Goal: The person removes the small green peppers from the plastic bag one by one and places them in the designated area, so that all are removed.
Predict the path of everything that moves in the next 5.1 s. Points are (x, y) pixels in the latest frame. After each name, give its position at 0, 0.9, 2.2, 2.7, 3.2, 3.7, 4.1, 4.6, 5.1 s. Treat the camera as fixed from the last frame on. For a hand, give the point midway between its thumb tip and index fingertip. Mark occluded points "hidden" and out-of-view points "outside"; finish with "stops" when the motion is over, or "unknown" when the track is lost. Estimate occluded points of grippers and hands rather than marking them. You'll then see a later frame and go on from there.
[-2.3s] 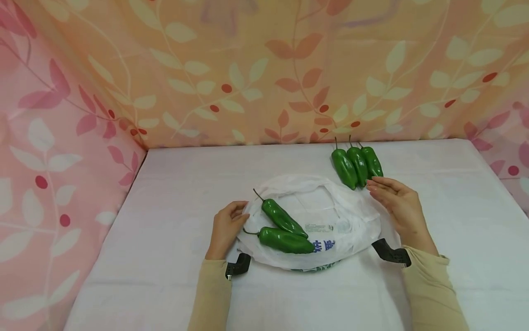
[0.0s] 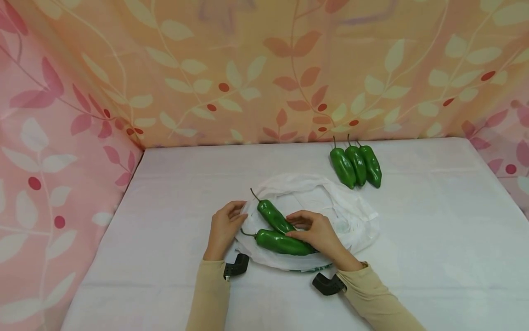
small green pepper: (276, 218) (280, 217) (285, 208) (286, 207) (287, 206) (290, 204) (293, 203) (297, 200) (304, 193)
right hand: (285, 227) (292, 226) (297, 222) (298, 220) (300, 219) (302, 217) (305, 215) (308, 212) (315, 206)

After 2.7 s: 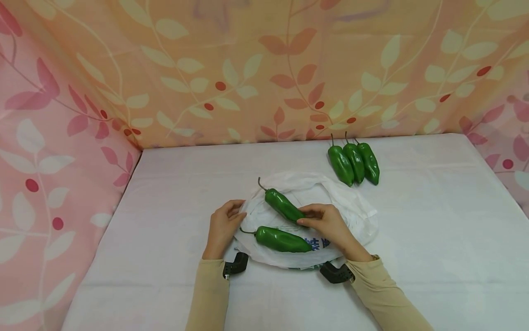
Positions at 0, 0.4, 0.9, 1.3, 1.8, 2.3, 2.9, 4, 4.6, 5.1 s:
small green pepper: (284, 205) (286, 204) (289, 202) (292, 201) (296, 198) (302, 191) (322, 180) (342, 169) (355, 164) (361, 163)
right hand: (297, 218) (298, 216) (301, 215) (304, 213) (307, 210) (314, 203) (333, 193) (353, 183) (362, 177) (368, 176)

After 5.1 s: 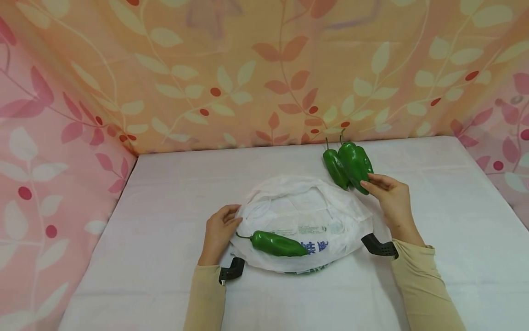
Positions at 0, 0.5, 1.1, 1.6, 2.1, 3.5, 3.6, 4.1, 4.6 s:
small green pepper: (355, 166) (359, 166) (367, 164) (371, 161) (380, 161) (378, 165) stops
right hand: (362, 179) (367, 178) (374, 175) (380, 172) (389, 171) (384, 170) (383, 170) (386, 168) (390, 177)

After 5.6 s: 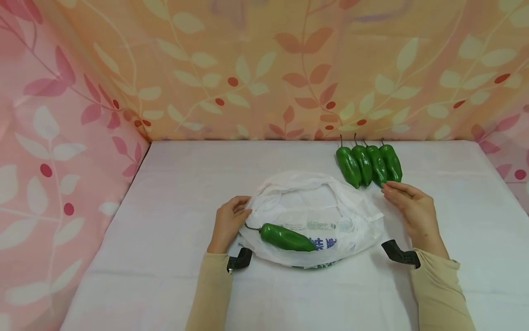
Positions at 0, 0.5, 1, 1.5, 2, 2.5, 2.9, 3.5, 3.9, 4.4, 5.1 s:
small green pepper: (286, 238) (286, 238) (286, 238) (286, 238) (286, 238) (286, 239) (289, 237) (289, 239) (292, 232) (300, 220) (312, 207)
right hand: (386, 187) (355, 194) (323, 213) (305, 231) (299, 242) (299, 245) (301, 241) (302, 242) (306, 236) (314, 227) (326, 216)

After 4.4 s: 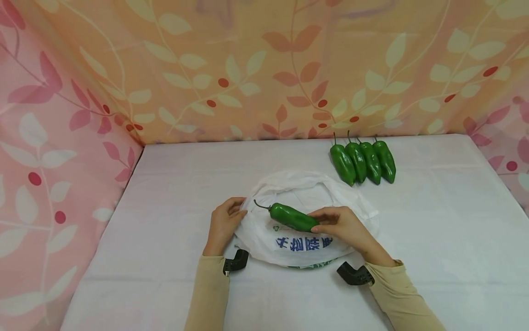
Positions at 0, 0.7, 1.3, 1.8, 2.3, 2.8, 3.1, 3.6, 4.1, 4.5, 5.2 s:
small green pepper: (296, 219) (307, 206) (311, 203) (319, 196) (330, 189) (342, 183) (351, 180) (364, 176) (371, 174) (377, 173) (389, 164)
right hand: (309, 225) (321, 215) (326, 211) (333, 206) (343, 199) (354, 194) (362, 192) (374, 188) (379, 187) (386, 187) (398, 176)

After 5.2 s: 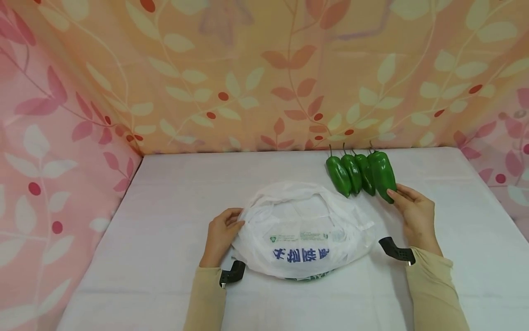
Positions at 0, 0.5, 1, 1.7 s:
small green pepper: (383, 176) (390, 172) (399, 168) hidden
right hand: (392, 188) (397, 183) (405, 177) unknown

